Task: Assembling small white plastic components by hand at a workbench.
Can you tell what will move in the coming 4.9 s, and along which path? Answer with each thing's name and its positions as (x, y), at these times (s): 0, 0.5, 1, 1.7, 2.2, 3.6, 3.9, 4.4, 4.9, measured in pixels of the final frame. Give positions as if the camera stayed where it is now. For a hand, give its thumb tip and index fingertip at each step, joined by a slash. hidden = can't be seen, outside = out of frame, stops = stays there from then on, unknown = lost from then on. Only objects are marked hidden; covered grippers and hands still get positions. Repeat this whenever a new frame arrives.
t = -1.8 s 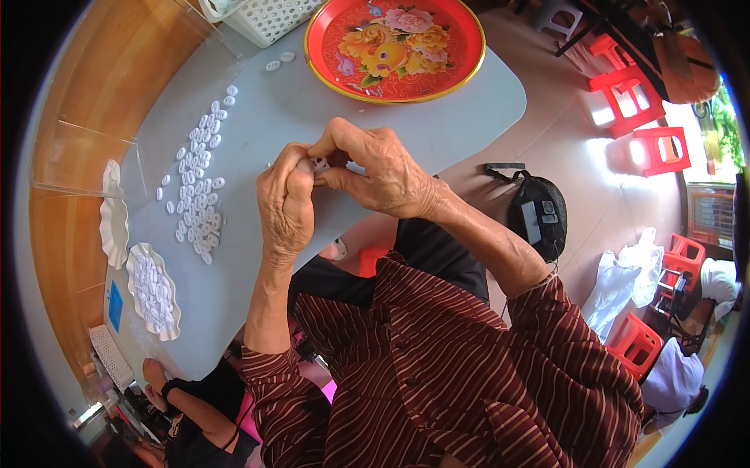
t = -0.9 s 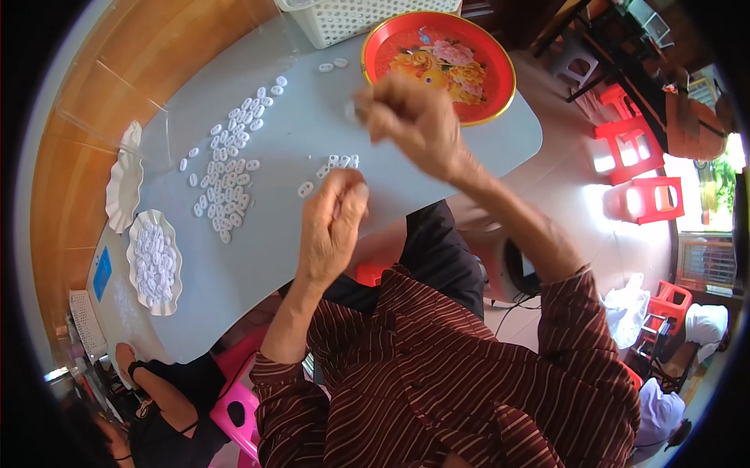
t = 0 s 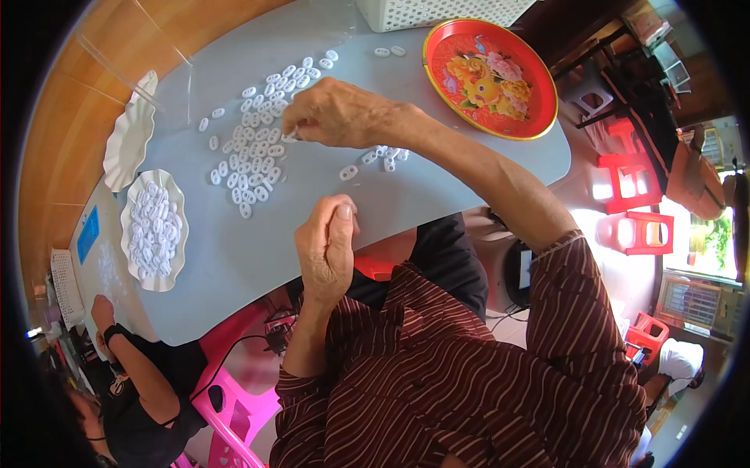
white two-hole plastic insert: hidden hidden hidden hidden hidden (355, 172) (351, 185) (352, 213) (366, 206)
left hand: (343, 205)/(353, 209) (349, 206)/(355, 210) (344, 205)/(352, 209) (335, 208)/(343, 211) (341, 203)/(348, 206) (346, 174)/(355, 174) (353, 190)/(356, 189) (352, 216)/(352, 212) (358, 213)/(358, 208)
right hand: (304, 127)/(296, 126) (274, 173)/(266, 171) (334, 108)/(332, 105) (373, 138)/(378, 140) (375, 134)/(382, 134) (368, 176)/(366, 167) (356, 178)/(360, 175) (316, 128)/(316, 128) (341, 116)/(337, 118)

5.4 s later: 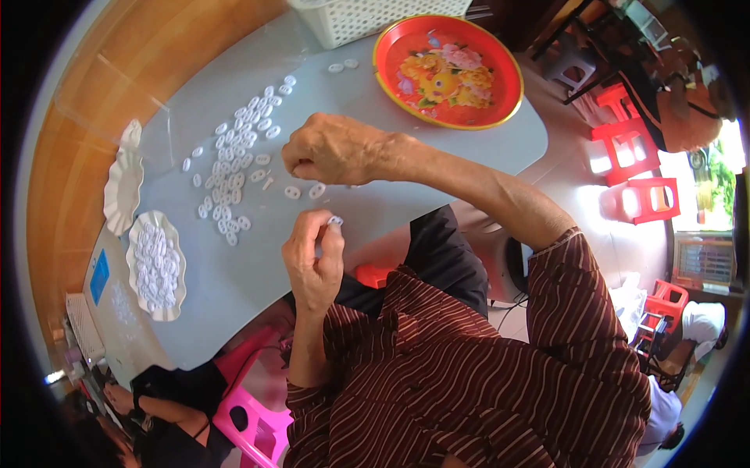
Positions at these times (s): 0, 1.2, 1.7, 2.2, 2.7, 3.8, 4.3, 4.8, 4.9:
white two-hole plastic insert: (335, 221) (330, 222) (342, 221) (333, 211) (337, 212) (328, 225) (325, 223) (356, 179) (361, 174)
white oval plastic shell: (350, 63) (318, 125) (326, 147) (322, 139) (330, 143) hidden hidden hidden hidden
left hand: (328, 229)/(327, 225) (327, 227)/(327, 222) (339, 226)/(337, 217) (332, 217)/(327, 211) (333, 220)/(331, 212) (321, 226)/(322, 222) (318, 230)/(318, 223) (354, 182)/(358, 184) (359, 177)/(363, 180)
right hand: (299, 169)/(302, 170) (328, 128)/(328, 128) (335, 139)/(332, 140) (325, 136)/(327, 132) (334, 141)/(333, 139) (401, 94)/(399, 92) (399, 86)/(400, 84) (373, 157)/(367, 154) (375, 157)/(367, 150)

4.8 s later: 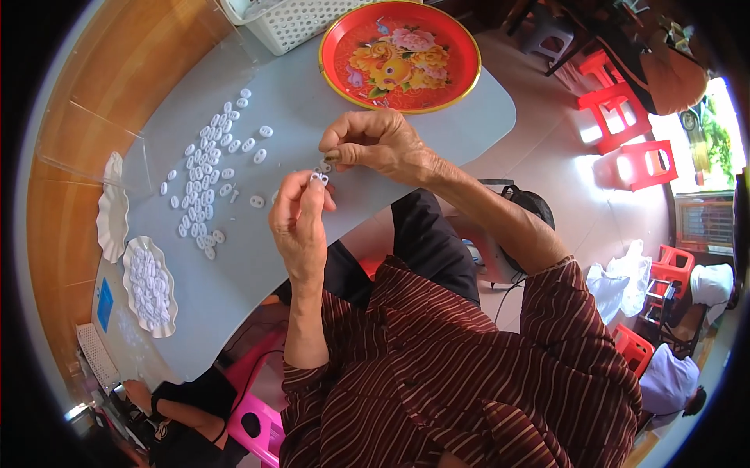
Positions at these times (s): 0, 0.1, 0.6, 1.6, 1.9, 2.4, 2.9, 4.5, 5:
white two-hole plastic insert: (319, 178) (323, 172) (329, 171) (326, 173) (331, 170) (329, 172) (325, 167) (325, 167) (326, 161)
white oval plastic shell: (260, 156) (260, 156) (260, 156) (260, 156) (260, 156) (260, 156) (257, 157) (322, 157) (323, 151)
left hand: (316, 182)/(321, 183) (321, 176)/(326, 178) (329, 173)/(330, 174) (329, 174)/(330, 178) (328, 173)/(332, 177) (328, 173)/(331, 173) (257, 158)/(255, 147) (314, 150)/(306, 166) (315, 147)/(315, 164)
right hand: (331, 154)/(326, 152) (333, 154)/(326, 148) (333, 156)/(325, 140) (323, 162)/(336, 166) (329, 156)/(335, 165) (324, 160)/(332, 168) (330, 161)/(332, 166) (327, 175)/(319, 146) (328, 167)/(322, 142)

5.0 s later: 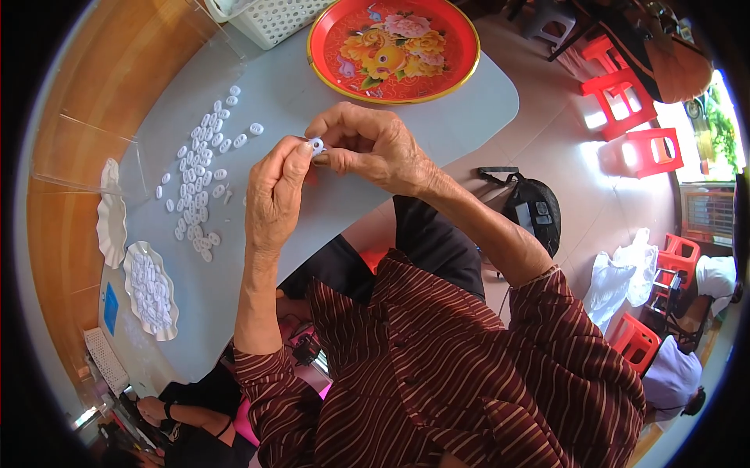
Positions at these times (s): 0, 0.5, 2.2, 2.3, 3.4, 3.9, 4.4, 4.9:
white oval plastic shell: (315, 146) (318, 144) (282, 96) (260, 22) hidden hidden hidden hidden
white two-hole plastic insert: hidden hidden hidden hidden (269, 194) (284, 175) (314, 181) (321, 181)
left hand: (306, 143)/(309, 159) (307, 140)/(308, 159) (295, 170)/(313, 193) (310, 195)/(326, 212) (260, 196)/(269, 197) (288, 176)/(293, 173) (314, 184)/(320, 179) (317, 184)/(323, 182)
right hand: (321, 163)/(315, 137) (321, 161)/(315, 134) (293, 109)/(295, 104) (268, 29)/(274, 28) (283, 181)/(283, 177) (297, 169)/(296, 166) (352, 63)/(350, 62) (351, 76)/(356, 72)

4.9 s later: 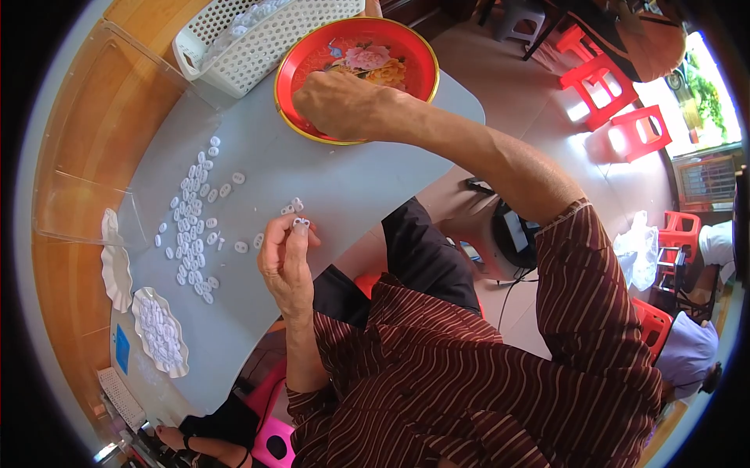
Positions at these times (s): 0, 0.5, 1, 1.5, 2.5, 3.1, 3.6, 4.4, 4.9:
white two-hole plastic insert: (301, 222) (301, 222) (308, 213) (278, 220) (286, 230) (291, 229) (296, 224) (295, 223) (303, 222)
left hand: (298, 226)/(304, 222) (300, 222)/(304, 221) (297, 223)/(301, 221) (274, 224)/(282, 222) (283, 234)/(289, 228) (284, 234)/(292, 230) (289, 228)/(295, 226) (292, 226)/(298, 225) (298, 224)/(303, 222)
right hand: (319, 116)/(323, 112) (330, 111)/(333, 103) (310, 143)/(305, 136) (318, 190)/(313, 186) (350, 119)/(347, 116) (356, 112)/(352, 110) (356, 102)/(358, 90) (305, 208)/(294, 197) (306, 212)/(298, 197)

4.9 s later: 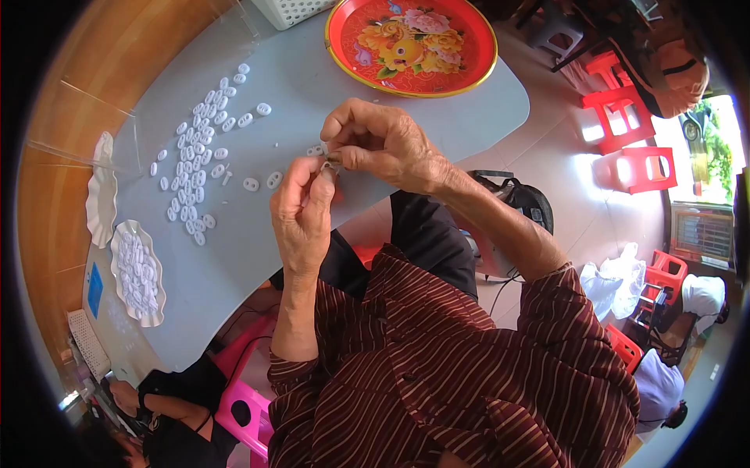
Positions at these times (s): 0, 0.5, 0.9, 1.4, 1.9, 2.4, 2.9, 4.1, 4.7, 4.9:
white two-hole plastic insert: (330, 167) (333, 168) (331, 171) (326, 170) (340, 142) (340, 139) (332, 163) (334, 149) (332, 163) (333, 167)
white oval plastic shell: (273, 180) (273, 180) (273, 180) (273, 180) (273, 180) (273, 180) (290, 165) (324, 142) (323, 158) (326, 163)
white oval plastic shell: (251, 184) (251, 184) (251, 184) (251, 184) (256, 176) (261, 167) hidden (252, 185) stops
left hand: (325, 169)/(329, 169) (330, 173)/(334, 172) (330, 175)/(334, 172) (324, 170)/(330, 167) (256, 167)/(264, 166) (262, 171)/(260, 158) (287, 172)/(283, 164) (320, 142)/(323, 149) (312, 154)/(313, 161) (313, 160)/(314, 165)
right hand: (336, 157)/(330, 140) (334, 160)/(331, 152) (331, 161)/(338, 157) (329, 164)/(336, 162) (343, 138)/(347, 144) (343, 139)/(340, 140) (339, 163)/(334, 156) (341, 150)/(330, 128) (330, 181)/(327, 145) (331, 185)/(331, 150)

